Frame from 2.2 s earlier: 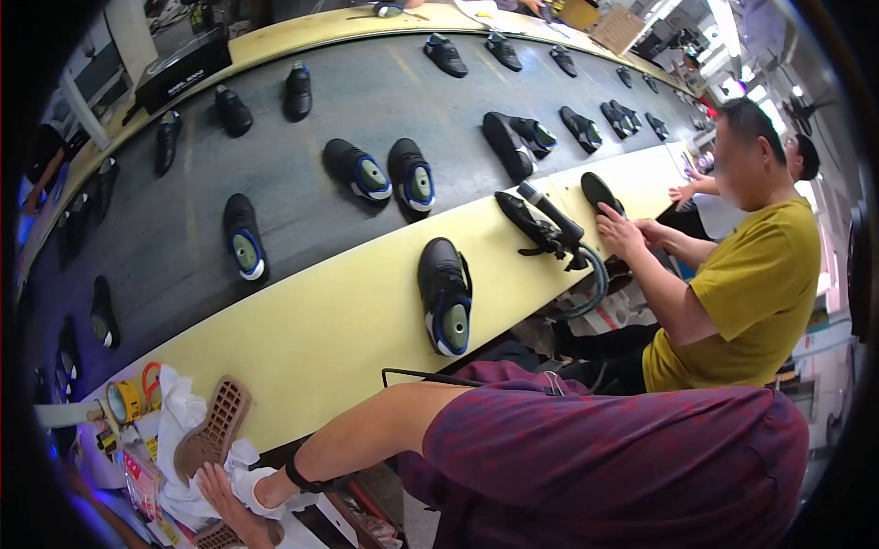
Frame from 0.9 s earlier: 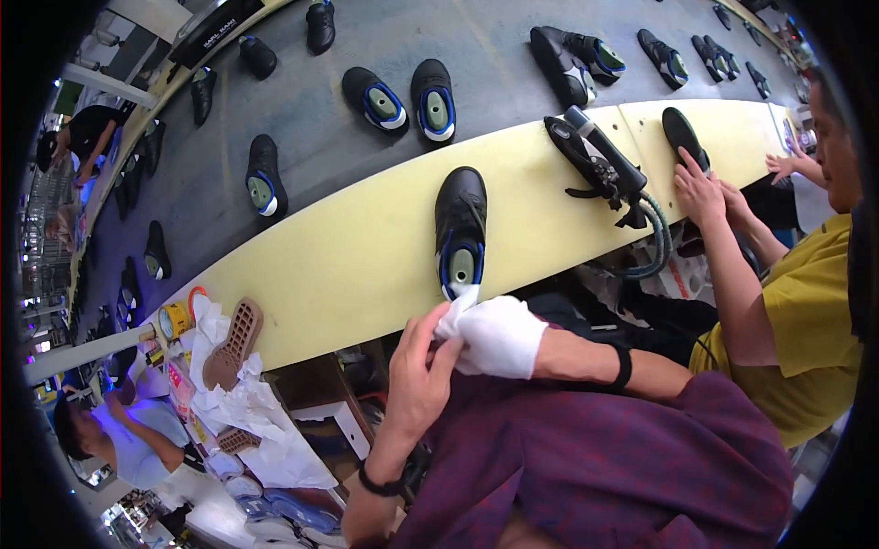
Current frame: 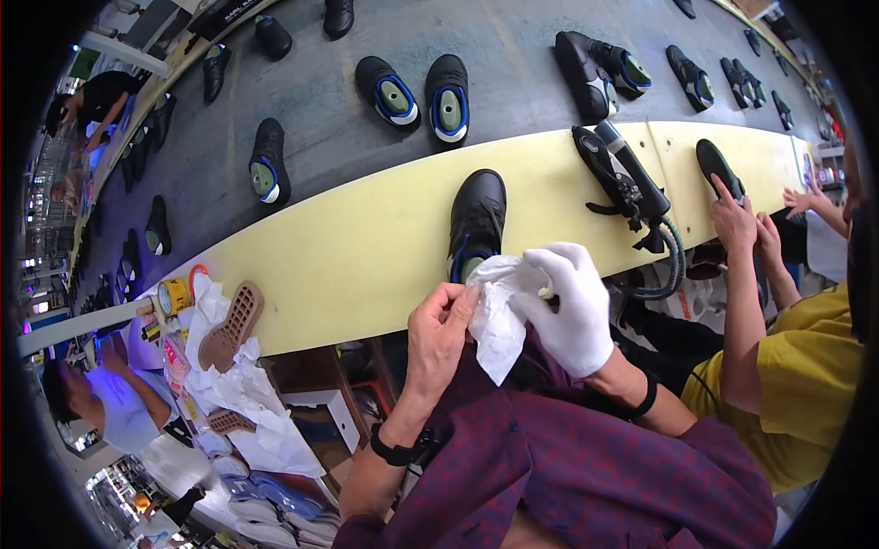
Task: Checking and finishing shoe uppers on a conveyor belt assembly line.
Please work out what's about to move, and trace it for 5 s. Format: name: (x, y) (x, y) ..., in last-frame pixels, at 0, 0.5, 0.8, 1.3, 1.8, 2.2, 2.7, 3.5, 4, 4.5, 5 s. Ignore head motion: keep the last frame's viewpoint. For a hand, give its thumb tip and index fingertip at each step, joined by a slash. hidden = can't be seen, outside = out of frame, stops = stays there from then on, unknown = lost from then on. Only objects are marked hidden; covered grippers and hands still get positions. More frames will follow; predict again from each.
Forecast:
black sneaker with strap and green last: (477, 222) (477, 222) (511, 221) (558, 211) (554, 213) (516, 206) (505, 202) (494, 204) (484, 211) (460, 210) (475, 218)
white tissue paper wad: (499, 309) (519, 252) (514, 240) (549, 243) (538, 239) (518, 260) (526, 242) (531, 216) (499, 197) (495, 198) (664, 94)
left hand: (478, 294)/(476, 303) (449, 263)/(446, 239) (481, 258)/(487, 224) (512, 242)/(528, 213) (511, 235)/(520, 202) (485, 253)/(491, 208) (493, 251)/(478, 198) (501, 262)/(459, 214) (452, 210)/(433, 197) (437, 188)/(428, 187) (461, 171)/(449, 165)
right hand: (519, 306)/(521, 268) (529, 267)/(515, 246) (528, 264)/(515, 253) (557, 272)/(545, 255) (549, 266)/(538, 252) (526, 282)/(516, 264) (540, 275)/(515, 246) (522, 245)/(522, 251) (488, 221)/(487, 235) (480, 216)/(479, 222) (669, 128)/(665, 122)

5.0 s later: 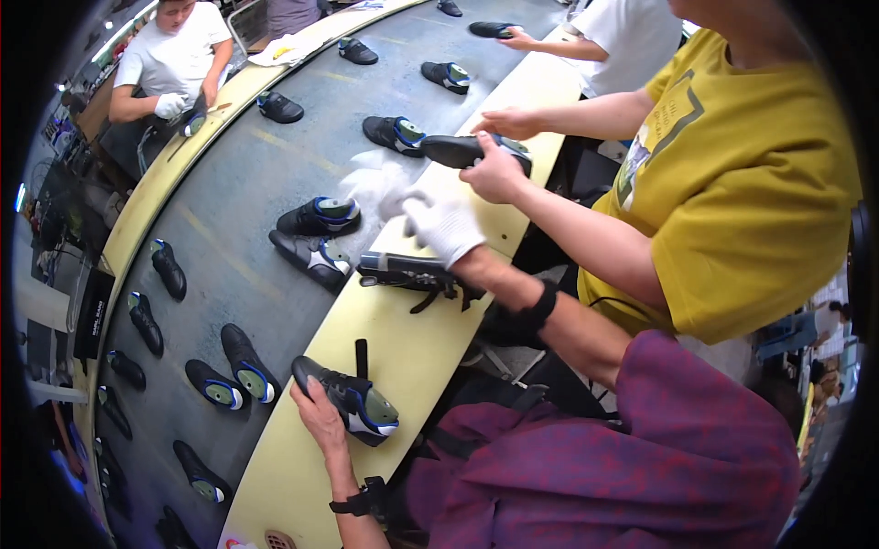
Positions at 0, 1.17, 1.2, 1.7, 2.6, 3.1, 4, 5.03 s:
black sneaker with strap and green last: (345, 399) (356, 373) (355, 372) (342, 391) (370, 352) (373, 352) (362, 360) (361, 356)
white tissue paper wad: (374, 185) (365, 335) (366, 333) (348, 366) (380, 357) (381, 353) (389, 351) (389, 351)
yellow-handled flat knife: (541, 135) (541, 135) (541, 135) (541, 135) (541, 135) (541, 135) (545, 129) (549, 112)
left hand: (308, 376)/(301, 372) (322, 355)/(316, 357) (321, 358)/(315, 360) (336, 393)/(303, 389) (360, 381)/(346, 343) (372, 382)/(363, 345) (374, 394)/(363, 364) (377, 395)/(339, 359)
right hand: (399, 210)/(396, 205) (381, 379)/(378, 377) (378, 381)/(374, 381) (373, 398)/(355, 400) (592, 125)/(595, 141) (395, 374)/(378, 365) (523, 139)/(525, 133) (555, 129)/(559, 128)

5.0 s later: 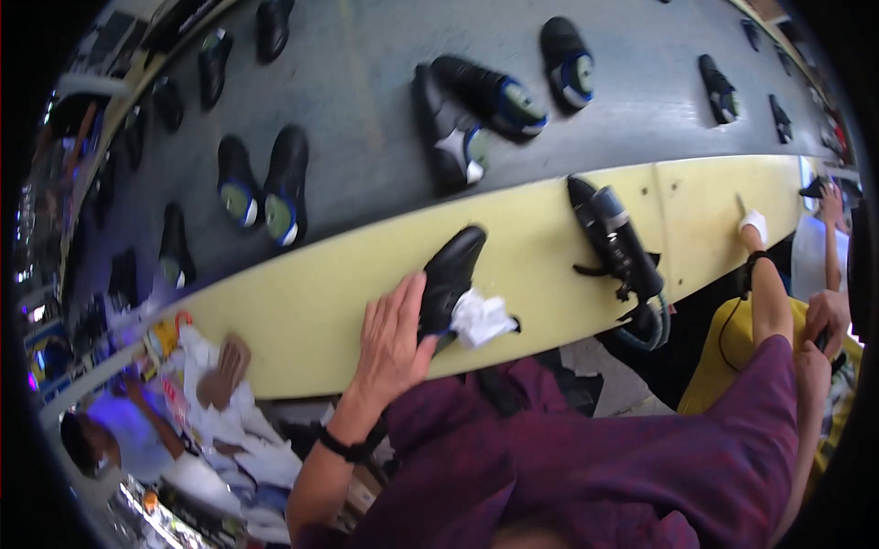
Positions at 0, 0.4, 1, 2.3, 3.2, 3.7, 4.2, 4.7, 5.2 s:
black sneaker with strap and green last: (448, 285) (460, 286) (454, 290) (454, 287) (461, 290) (476, 299) (471, 297) (477, 297) (482, 296)
white tissue paper wad: (479, 317) (479, 317) (479, 317) (500, 297) (499, 286) (512, 297) (517, 302) (508, 302) (510, 299)
yellow-handled flat knife: (742, 207) (716, 135) (532, 321) (510, 316) (492, 308) (508, 317) (538, 319) (523, 320) (516, 309)
left hand: (427, 334)/(422, 272) (439, 332)/(435, 275) (446, 327)/(433, 273) (455, 308)/(416, 265) (445, 231)/(448, 209) (466, 239)/(471, 225) (456, 232)/(467, 218) stops
right hand: (735, 225)/(736, 227) (719, 131)/(717, 137) (544, 334)/(552, 328) (495, 317)/(498, 304) (484, 314)/(491, 333) (497, 325)/(499, 331) (531, 327)/(533, 338) (520, 327)/(533, 339) (512, 317)/(524, 327)

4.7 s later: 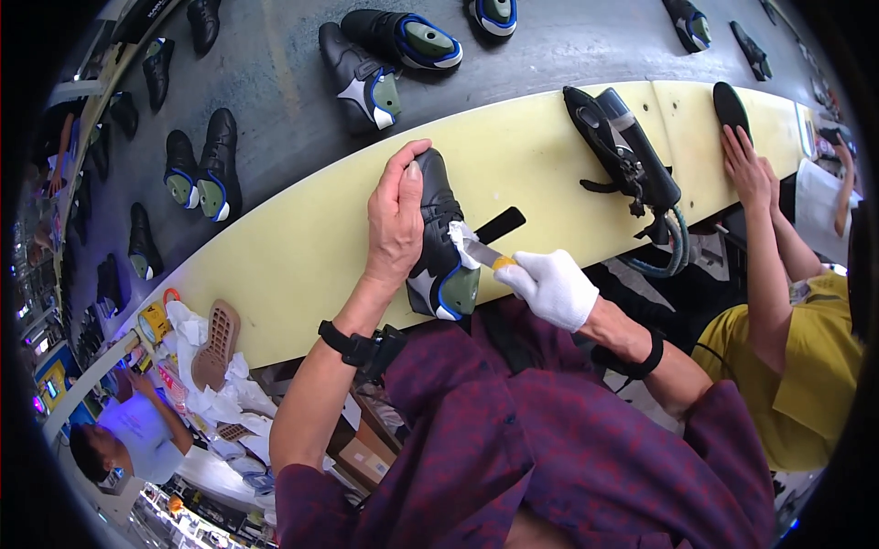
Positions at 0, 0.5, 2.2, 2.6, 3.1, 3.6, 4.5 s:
black sneaker with strap and green last: (439, 236) (445, 235) (489, 247) (479, 238) (504, 236) (500, 231) (492, 214)
white tissue paper wad: (463, 242) (461, 239) (541, 248) (541, 248) hidden hidden hidden
yellow-handled flat knife: (497, 261) (486, 248) (531, 278) (597, 259) (808, 134) hidden hidden
left hand: (410, 168)/(424, 151) (404, 169)/(417, 150) (476, 195)/(453, 156) (446, 193)/(415, 166) (472, 181)/(475, 169) (478, 196)/(477, 178) (470, 204)/(464, 186)
right hand: (496, 268)/(517, 282) (485, 258)/(505, 268) (551, 301)/(536, 256) (612, 291)/(576, 264) (512, 236)/(539, 198) (502, 236)/(509, 209) (492, 180)/(502, 187)

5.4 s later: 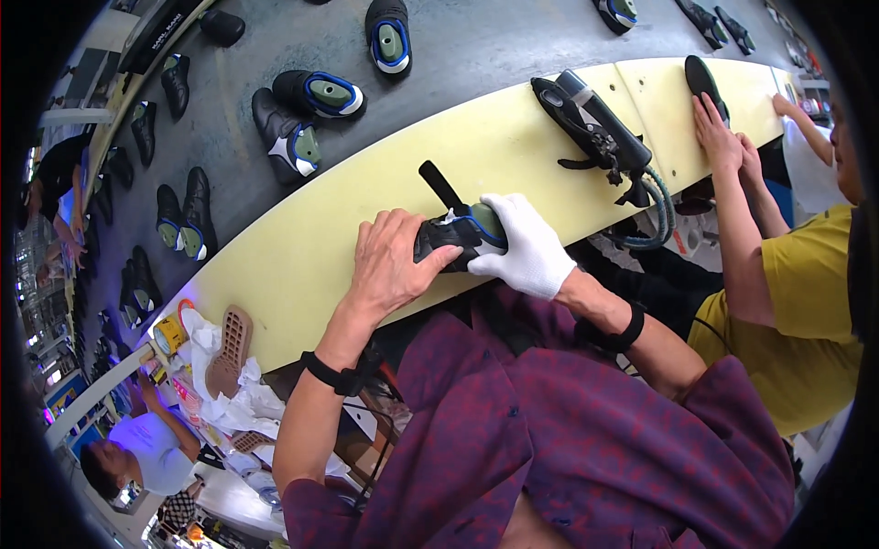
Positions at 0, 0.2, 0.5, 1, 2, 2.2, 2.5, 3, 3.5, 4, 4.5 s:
black sneaker with strap and green last: (450, 240) (451, 238) (457, 239) (458, 243) (371, 228) (378, 224) (388, 224) (357, 258) (348, 263) (370, 250) (391, 244)
left hand: (450, 255)/(421, 222) (455, 248)/(423, 223) (454, 248)/(424, 226) (402, 216)/(400, 210) (280, 234)/(267, 215) (200, 334)/(188, 329) (212, 332)/(200, 326) (314, 225)/(300, 215) (316, 225)/(320, 216) (341, 207)/(337, 196) (338, 211)/(354, 215)
right hand: (475, 266)/(486, 203) (470, 249)/(485, 200) (482, 234)/(488, 187) (460, 218)/(457, 209) (409, 219)/(391, 204) (422, 217)/(403, 202) (419, 210)/(410, 202) (380, 253)/(370, 243) (356, 280)/(370, 273) (373, 268)/(379, 259) (416, 235)/(429, 225)

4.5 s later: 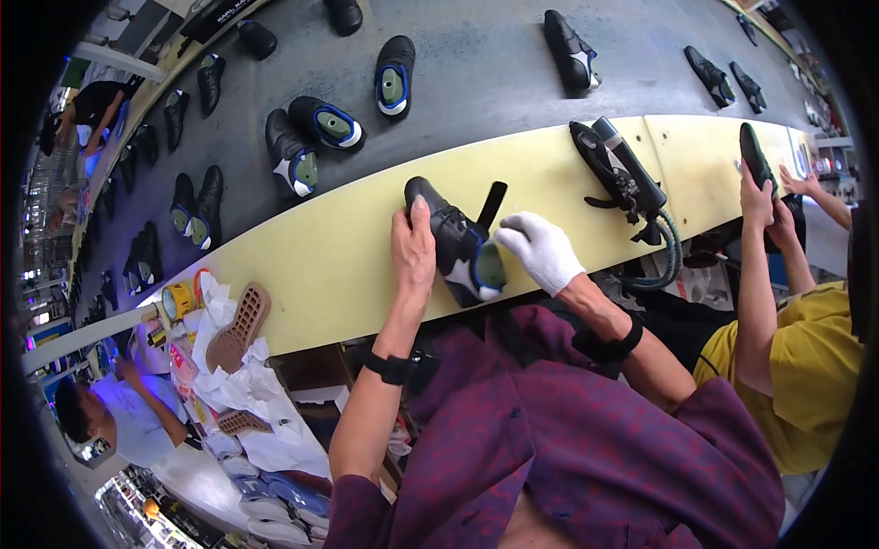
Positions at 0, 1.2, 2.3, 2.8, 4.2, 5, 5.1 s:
black sneaker with strap and green last: (455, 244) (498, 199) (489, 201) (496, 204) (476, 201) (513, 181) (517, 177)
black steam iron with hose: (618, 167) (600, 160) (506, 186) (513, 185) (520, 172) (609, 143) (628, 162)
left hand: (415, 198)/(421, 211) (464, 252)/(446, 223) (457, 265)/(446, 245) (479, 261)/(461, 236) (443, 273)/(436, 247) (504, 194)/(476, 193) (515, 188)/(481, 186)
right hand: (489, 235)/(497, 232) (590, 169)/(605, 159) (513, 209)/(543, 202) (521, 209)/(558, 201) (523, 203)/(560, 189) (577, 129)/(600, 148) (601, 138)/(618, 152)

